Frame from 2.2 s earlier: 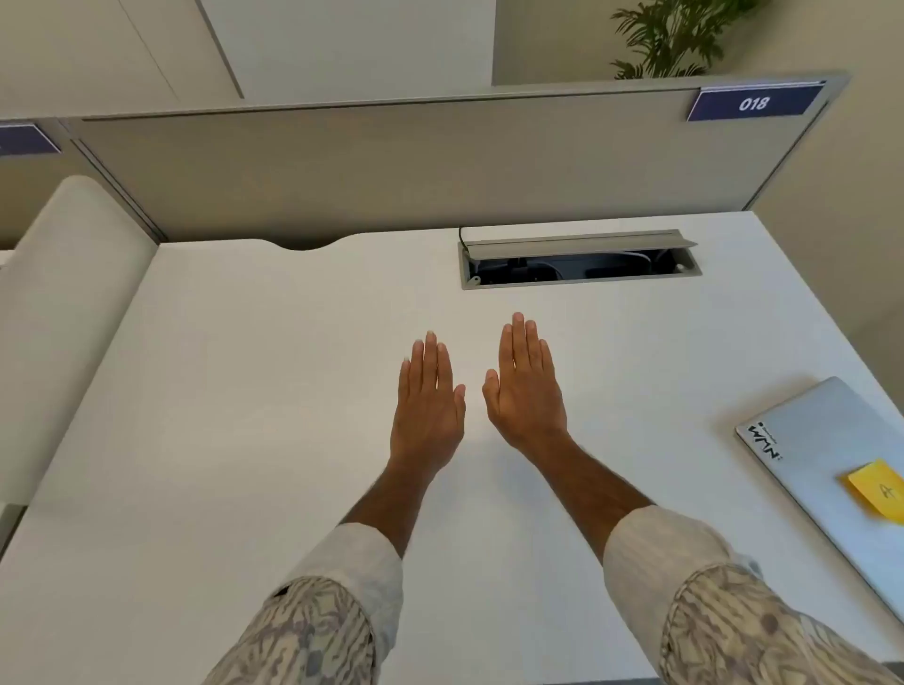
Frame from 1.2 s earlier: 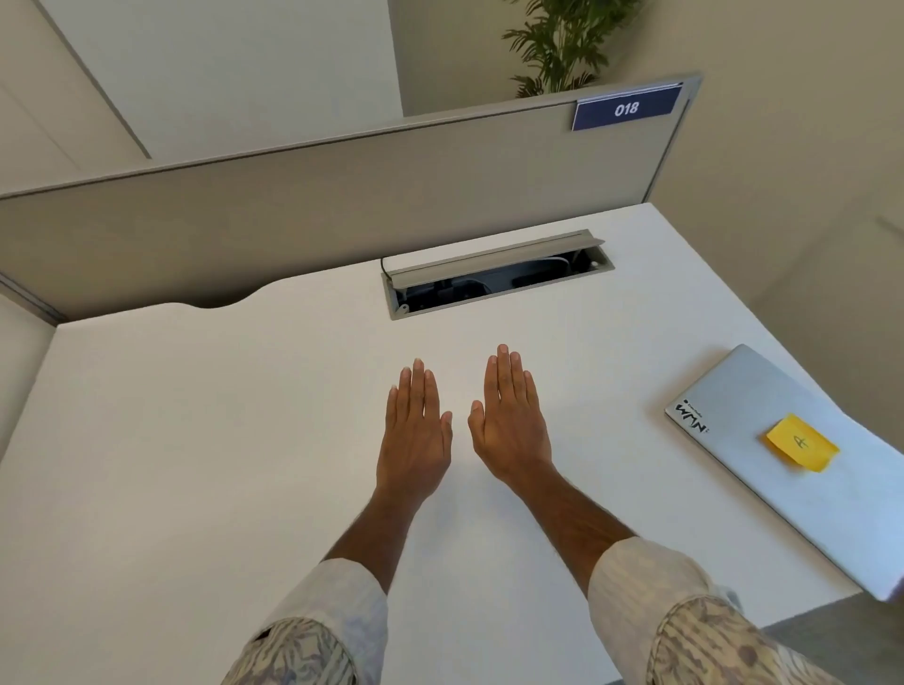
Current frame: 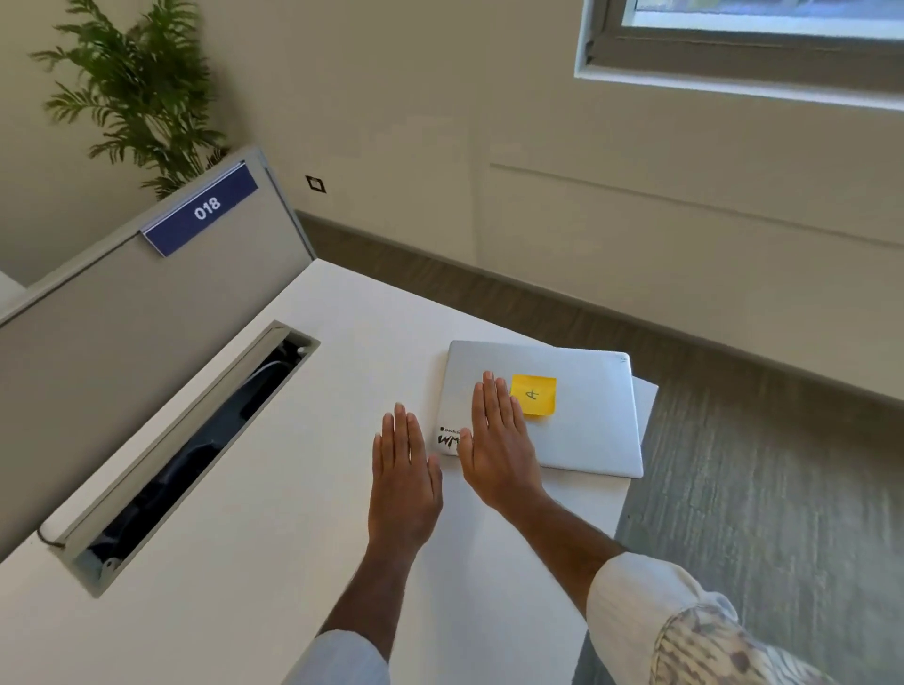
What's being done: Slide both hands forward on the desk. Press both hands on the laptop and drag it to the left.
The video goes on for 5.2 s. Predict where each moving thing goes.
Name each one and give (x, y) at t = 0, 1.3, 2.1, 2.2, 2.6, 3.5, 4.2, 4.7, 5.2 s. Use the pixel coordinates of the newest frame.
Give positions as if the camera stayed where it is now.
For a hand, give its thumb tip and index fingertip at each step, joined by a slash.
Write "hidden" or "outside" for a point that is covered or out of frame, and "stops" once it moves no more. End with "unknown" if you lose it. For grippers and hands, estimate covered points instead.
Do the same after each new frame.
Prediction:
silver laptop with yellow sticky note: (542, 407) (535, 403) (534, 402) (534, 403) (537, 404) (516, 416) (444, 468) (343, 546) (213, 655)
left hand: (432, 457)/(407, 420) (481, 394)/(465, 373) (489, 389)/(470, 372) (488, 386)/(469, 371) (490, 373)/(465, 356) (463, 383)/(435, 361) (374, 443)/(340, 421) (251, 538)/(213, 515) (92, 679)/(50, 661)
right hand: (467, 429)/(483, 388) (590, 403)/(618, 381) (588, 396)/(620, 378) (587, 394)/(619, 376) (591, 392)/(621, 374) (575, 399)/(605, 378) (502, 436)/(530, 405) (405, 496)/(433, 455) (281, 579)/(314, 522)

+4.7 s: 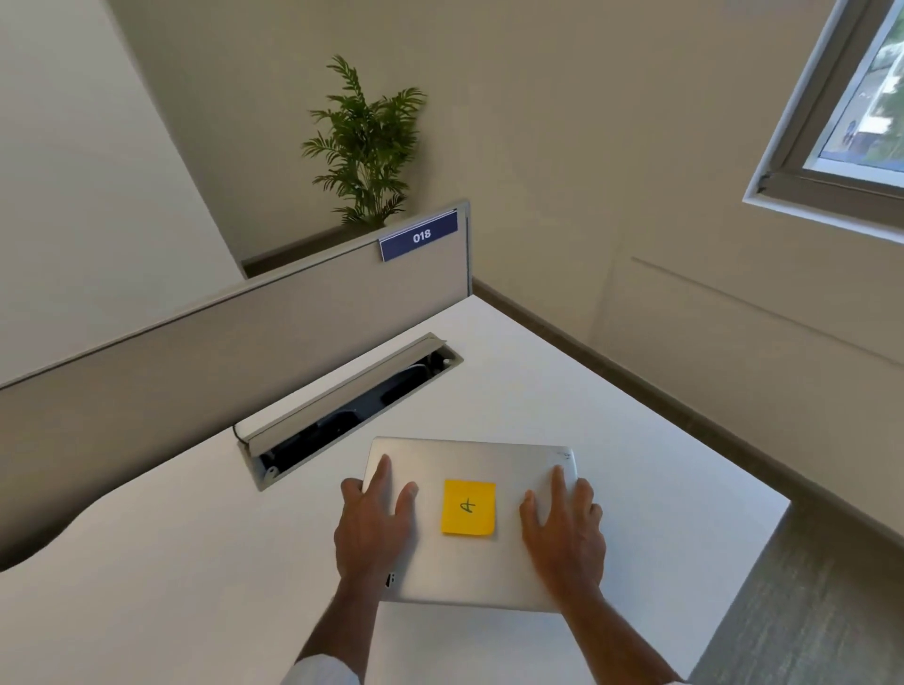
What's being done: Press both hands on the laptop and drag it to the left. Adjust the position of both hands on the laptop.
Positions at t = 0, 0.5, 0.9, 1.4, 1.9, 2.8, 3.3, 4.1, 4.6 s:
silver laptop with yellow sticky note: (469, 520) (350, 565) (289, 609) (272, 616) (279, 615) (283, 616) (283, 617) (277, 622) (264, 618)
left hand: (408, 482)/(379, 456) (280, 538)/(251, 515) (218, 590)/(187, 562) (207, 607)/(178, 577) (212, 609)/(188, 578) (216, 614)/(193, 592) (220, 617)/(194, 595) (238, 600)/(190, 574) (220, 601)/(167, 574)
right hand: (529, 499)/(558, 476) (418, 525)/(449, 492) (358, 560)/(393, 523) (337, 571)/(372, 533) (342, 575)/(375, 538) (346, 578)/(379, 543) (340, 579)/(378, 547) (337, 574)/(379, 537) (327, 565)/(367, 524)

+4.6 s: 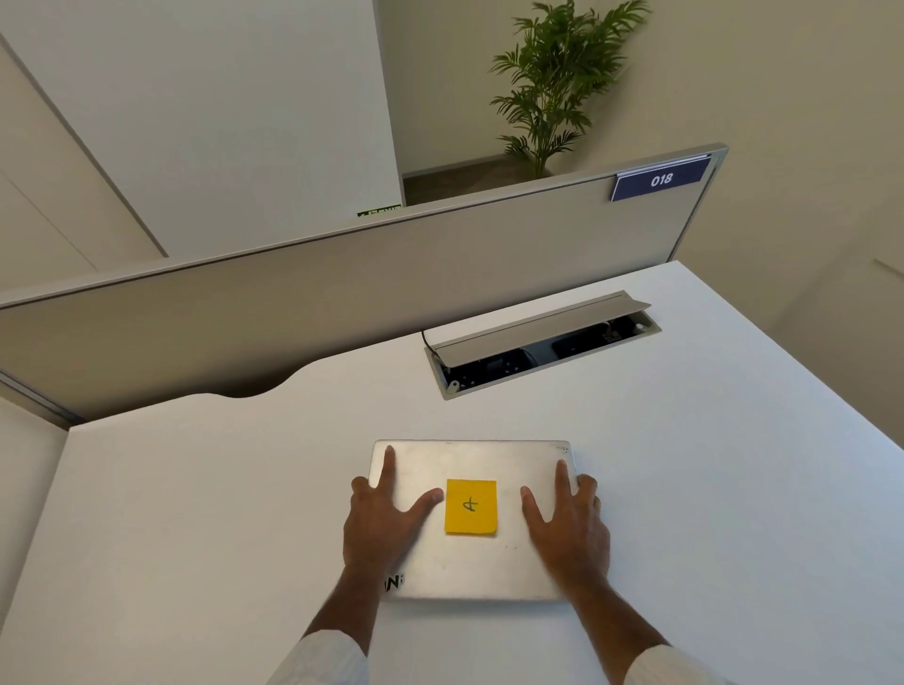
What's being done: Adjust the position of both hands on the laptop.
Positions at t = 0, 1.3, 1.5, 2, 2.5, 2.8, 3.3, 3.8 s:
silver laptop with yellow sticky note: (473, 517) (454, 557) stops
left hand: (440, 488)/(387, 447) (412, 548)/(342, 517) (411, 548)/(342, 516) (408, 549)/(341, 518) (408, 551)/(341, 522) (405, 556)/(335, 531) (399, 552)/(340, 542) (415, 539)/(387, 503)
right hand: (528, 491)/(564, 466) (498, 506)/(522, 468) (498, 504)/(522, 466) (497, 509)/(521, 470) (499, 512)/(521, 477) (501, 511)/(523, 478) (490, 509)/(509, 466) (458, 517)/(459, 467)

